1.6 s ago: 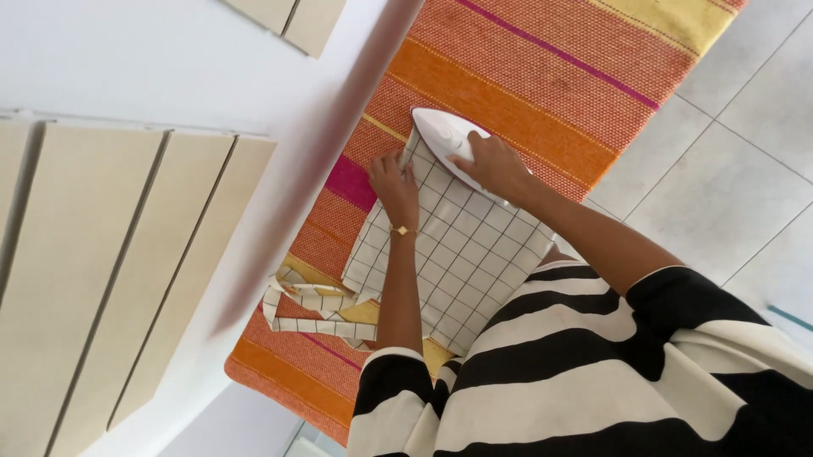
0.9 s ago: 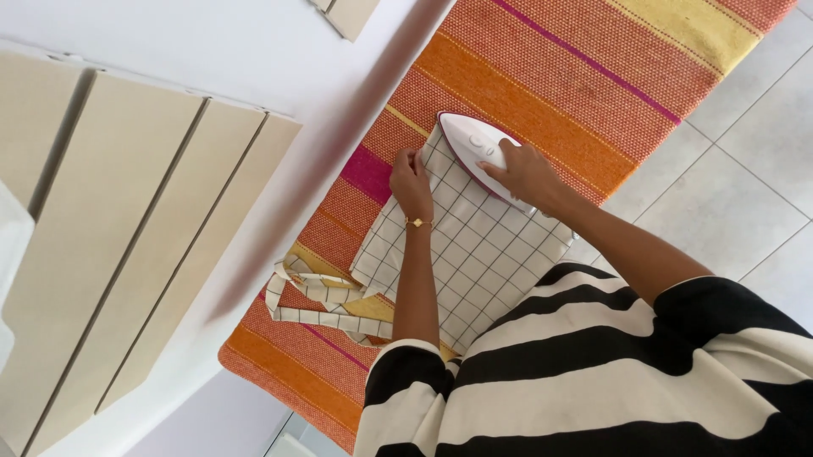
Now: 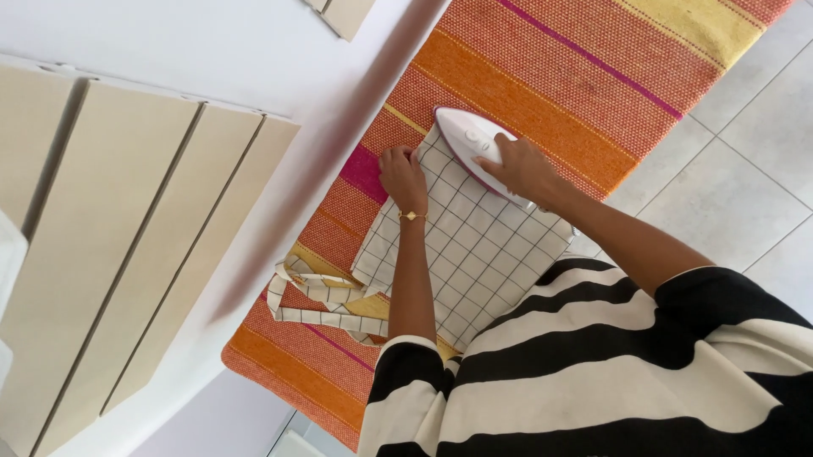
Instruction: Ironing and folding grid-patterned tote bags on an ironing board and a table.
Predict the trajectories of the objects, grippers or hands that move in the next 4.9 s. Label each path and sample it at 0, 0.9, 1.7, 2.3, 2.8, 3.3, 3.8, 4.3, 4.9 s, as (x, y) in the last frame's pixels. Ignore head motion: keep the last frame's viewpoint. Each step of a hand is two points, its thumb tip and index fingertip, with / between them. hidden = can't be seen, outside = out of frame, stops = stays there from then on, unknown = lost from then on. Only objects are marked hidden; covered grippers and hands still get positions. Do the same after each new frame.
white and magenta clothes iron: (483, 154) (461, 156) (462, 156) (445, 179) (436, 182) (434, 191) (446, 169) (452, 165) (457, 162)
left hand: (416, 151)/(413, 154) (402, 190)/(399, 184) (404, 183)/(399, 186) (397, 186)/(394, 186) (394, 190)/(392, 189) (394, 213)/(390, 211) (361, 264)/(362, 270) (366, 266)/(381, 271) (370, 253)/(348, 253)
right hand: (478, 159)/(494, 149) (456, 163)/(472, 151) (457, 163)/(472, 150) (445, 187)/(458, 172) (435, 187)/(448, 174) (434, 200)/(448, 186) (443, 174)/(455, 154) (453, 168)/(460, 147) (456, 167)/(464, 145)

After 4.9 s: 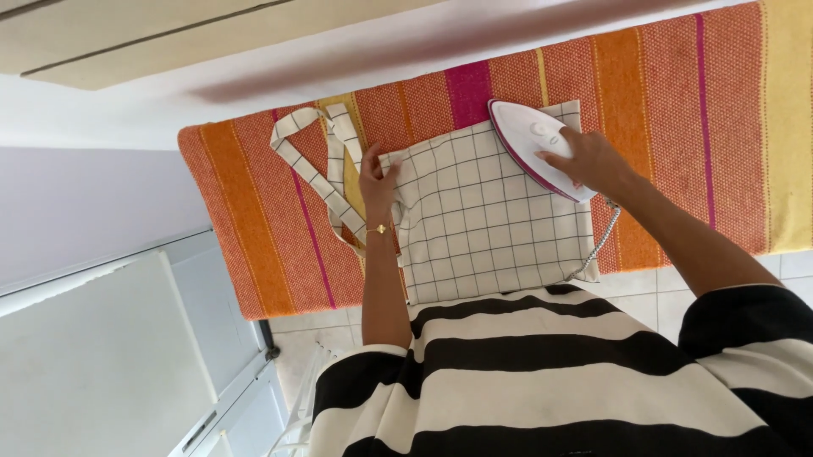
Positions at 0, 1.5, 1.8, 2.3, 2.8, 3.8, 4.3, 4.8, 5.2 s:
white and magenta clothes iron: (542, 150) (463, 149) (450, 148) (433, 146) (474, 148) (553, 156) (448, 195) (417, 196) (416, 207)
left hand: (399, 160)/(376, 143) (389, 157)/(387, 146) (387, 158)/(380, 141) (388, 170)/(365, 150) (427, 167)/(417, 135) (444, 161)/(422, 134) (386, 172)/(385, 151) (370, 192)/(367, 190) (287, 197)/(265, 190)
right hand: (542, 153)/(557, 142) (462, 162)/(472, 145) (446, 160)/(457, 145) (423, 154)/(436, 140) (468, 150)/(486, 140) (551, 156)/(568, 158) (439, 207)/(458, 200) (405, 201)/(423, 203) (409, 212)/(426, 212)

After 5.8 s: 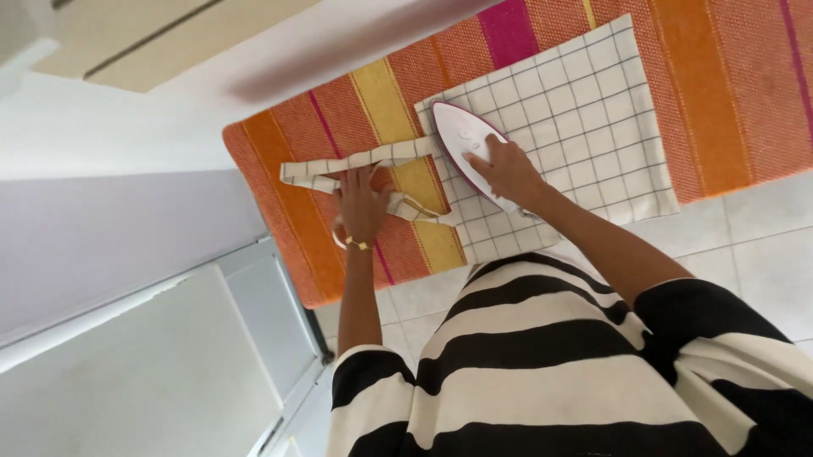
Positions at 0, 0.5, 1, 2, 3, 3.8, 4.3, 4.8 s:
white and magenta clothes iron: (475, 152) (471, 154) (455, 177) (536, 175) (657, 179) (598, 82) (635, 113) (608, 189)
left hand: (393, 190)/(367, 163) (399, 167)/(405, 141) (419, 170)/(404, 140) (439, 152)/(436, 120) (505, 150)/(505, 116) (458, 127)/(443, 95) stops
right hand: (469, 156)/(485, 155) (464, 155)/(478, 154) (452, 181)/(469, 176) (536, 180)/(551, 184) (655, 170)/(650, 191) (594, 73)/(610, 77) (631, 102)/(637, 118) (600, 191)/(615, 199)

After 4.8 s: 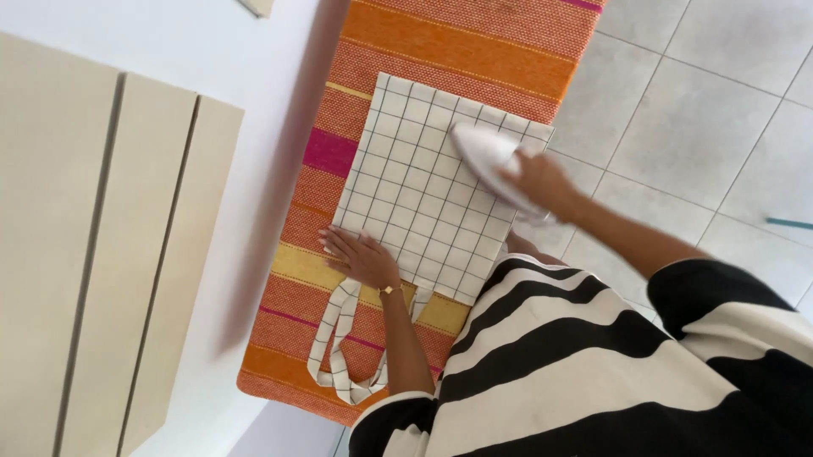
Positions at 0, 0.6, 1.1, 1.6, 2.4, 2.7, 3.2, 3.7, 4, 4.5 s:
white and magenta clothes iron: (497, 166) outside outside outside outside outside (516, 105) (502, 193) (488, 220) (470, 242)
white grid-patterned tote bag: (437, 187) (438, 190) (388, 213) (162, 241) (399, 197) (398, 199) (405, 199) (406, 202) (400, 198) (395, 199)
left hand: (362, 232)/(332, 226) (392, 106)/(376, 104) (250, 265)/(251, 257) (91, 418)/(93, 399) (442, 296)/(427, 305) (442, 304)/(436, 302) (440, 290)/(446, 293) stops
right hand: (494, 171)/(516, 159) (520, 30)/outside (461, 122)/(476, 125) unknown

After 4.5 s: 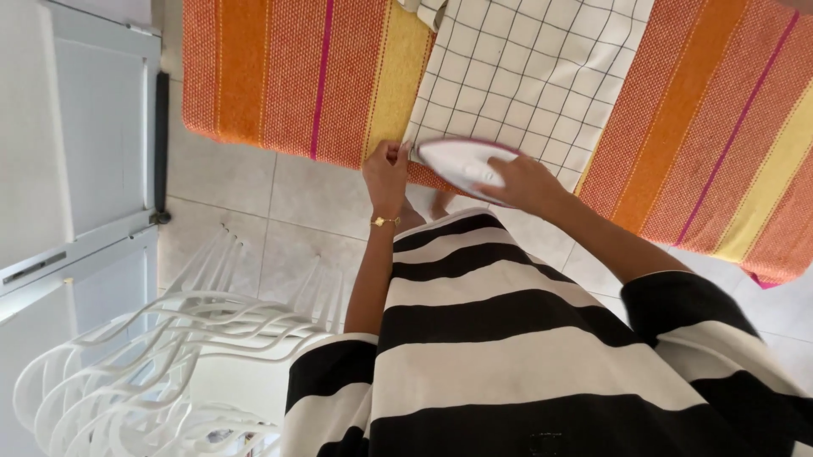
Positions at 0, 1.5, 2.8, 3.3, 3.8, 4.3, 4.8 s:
white and magenta clothes iron: (476, 170) (544, 175) (682, 173) stops
left hand: (408, 142)/(404, 150) (401, 142)/(395, 149) (414, 149)/(415, 144) (413, 149)/(420, 136) (440, 79)/(430, 76) (471, 53)/(465, 50) (452, 61)/(450, 56)
right hand: (475, 182)/(491, 161) (539, 176)/(551, 179) (436, 156)/(441, 141) (425, 142)/(429, 141) (480, 118)/(483, 115) (500, 52)/(504, 48) (493, 53)/(496, 51)

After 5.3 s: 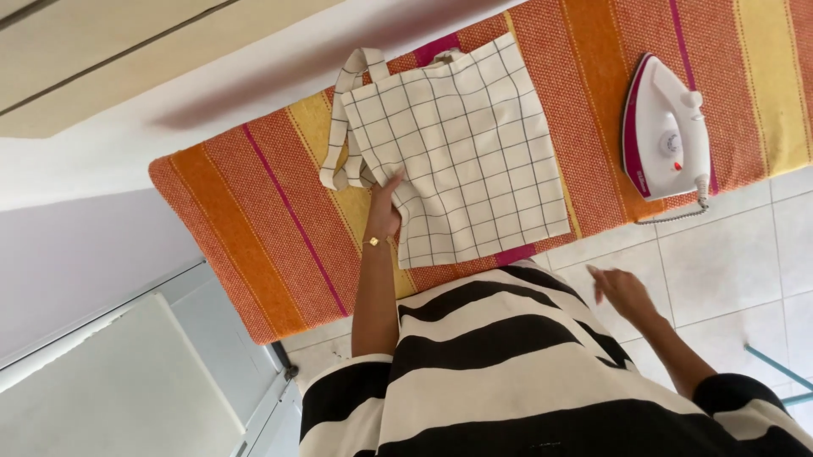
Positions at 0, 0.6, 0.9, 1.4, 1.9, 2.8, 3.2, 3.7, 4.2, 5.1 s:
white and magenta clothes iron: (666, 133) (666, 133) (666, 133) (666, 133) (666, 133) (666, 133) (666, 133) (666, 133) (662, 142) (440, 263)
white grid-patterned tote bag: (460, 154) (462, 161) (463, 97) (533, 241) (503, 218) (505, 243) (503, 240) (504, 234) (503, 238) (512, 229)
left hand: (401, 174)/(397, 170) (423, 250)/(407, 258) (306, 129)/(306, 162) (431, 360)/(432, 383) (432, 292)/(418, 282) (441, 291)/(429, 282) (431, 233)/(418, 217) (426, 229)/(412, 221) (420, 227)/(412, 224) (376, 212)/(378, 202)
right hand: (582, 276)/(590, 278) (557, 201)/(561, 201) outside (688, 275)/(698, 290) (597, 247)/(607, 228) (588, 254)/(603, 244) (561, 186)/(565, 175) (571, 168)/(575, 158) (655, 130)/(675, 134) (426, 261)/(443, 262)

